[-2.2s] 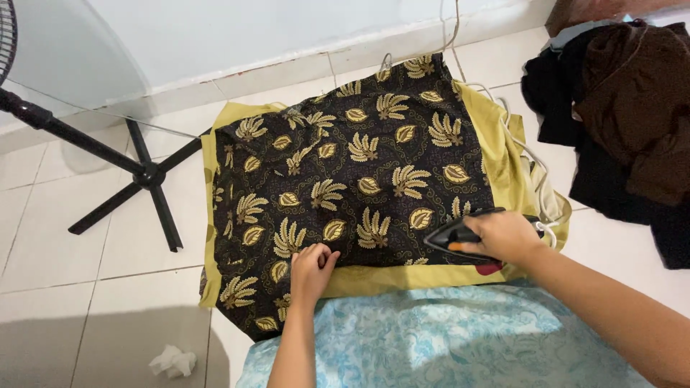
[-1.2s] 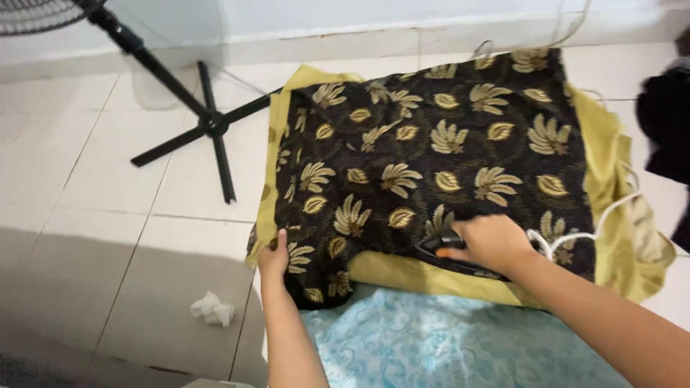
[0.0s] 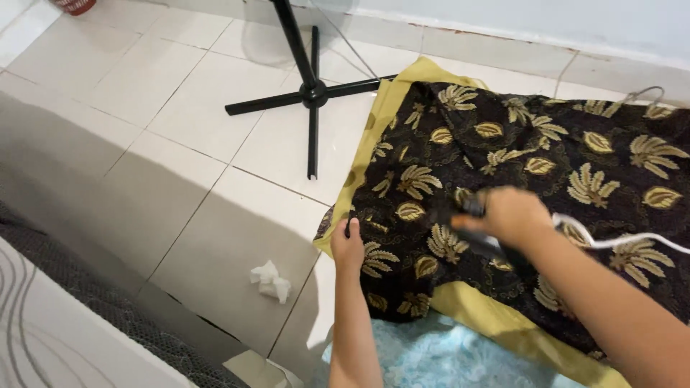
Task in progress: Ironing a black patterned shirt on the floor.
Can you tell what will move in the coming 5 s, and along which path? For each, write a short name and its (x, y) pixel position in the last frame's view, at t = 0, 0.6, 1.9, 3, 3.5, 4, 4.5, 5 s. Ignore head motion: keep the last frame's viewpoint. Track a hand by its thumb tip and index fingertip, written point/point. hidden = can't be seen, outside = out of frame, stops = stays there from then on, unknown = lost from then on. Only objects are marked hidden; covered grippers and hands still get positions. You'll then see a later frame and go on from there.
black clothes iron with white cord: (485, 233) (460, 211) (435, 215) outside outside outside stops
black shirt with gold leaf pattern: (528, 199) (515, 199) (520, 193) (506, 197) (534, 203) (512, 219) (523, 233) (544, 248)
left hand: (354, 219)/(349, 220) (351, 219)/(352, 219) (357, 220)/(358, 234) (345, 221)/(334, 218) (376, 214)/(368, 202) (468, 119)/(469, 125) (381, 226)/(368, 205) (332, 280)/(326, 273)
right hand: (451, 221)/(485, 213) (430, 215)/(454, 195) (412, 217)/(439, 201) outside outside outside outside outside

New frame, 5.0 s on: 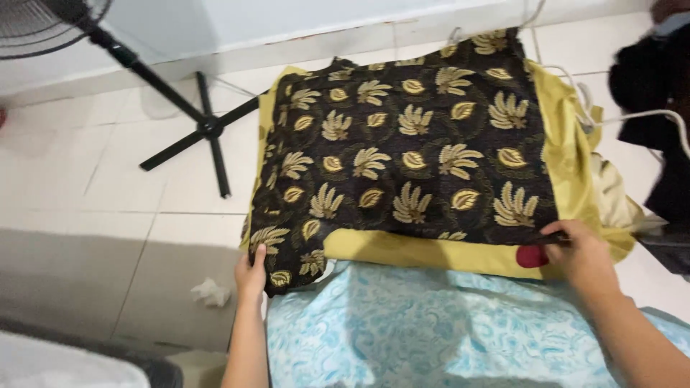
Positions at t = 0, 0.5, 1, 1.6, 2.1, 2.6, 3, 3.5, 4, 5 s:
black shirt with gold leaf pattern: (404, 156) (390, 159) (394, 191) (399, 147) (396, 148) (401, 147) (401, 147) (401, 147) (404, 156) (400, 153)
left hand: (261, 246)/(260, 246) (231, 257)/(232, 257) (211, 301)/(217, 305) (258, 186)/(245, 180) (244, 193)/(242, 197) (312, 192)/(314, 178) (372, 214)/(378, 189) stops
right hand: (546, 248)/(546, 230) (575, 243)/(572, 236) (595, 308)/(590, 288) (541, 189)/(558, 169) (516, 202)/(531, 173) (472, 179)/(466, 170) (433, 213)/(437, 178) (508, 106)/(536, 98) (517, 70)/(527, 76) (488, 106)/(507, 80)

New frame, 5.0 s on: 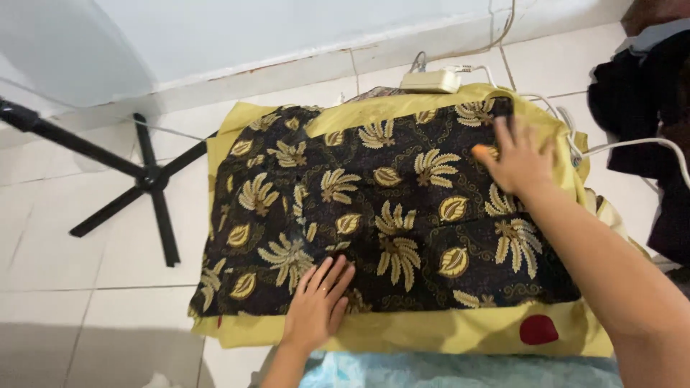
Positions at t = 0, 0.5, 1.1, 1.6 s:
black clothes iron with white cord: outside outside outside (490, 185)
left hand: (345, 298)/(349, 269) (369, 304)/(367, 266) (429, 352)/(438, 320) (335, 291)/(309, 283)
right hand: (470, 155)/(489, 121) (675, 387)/(663, 361) outside (475, 204)/(516, 178)

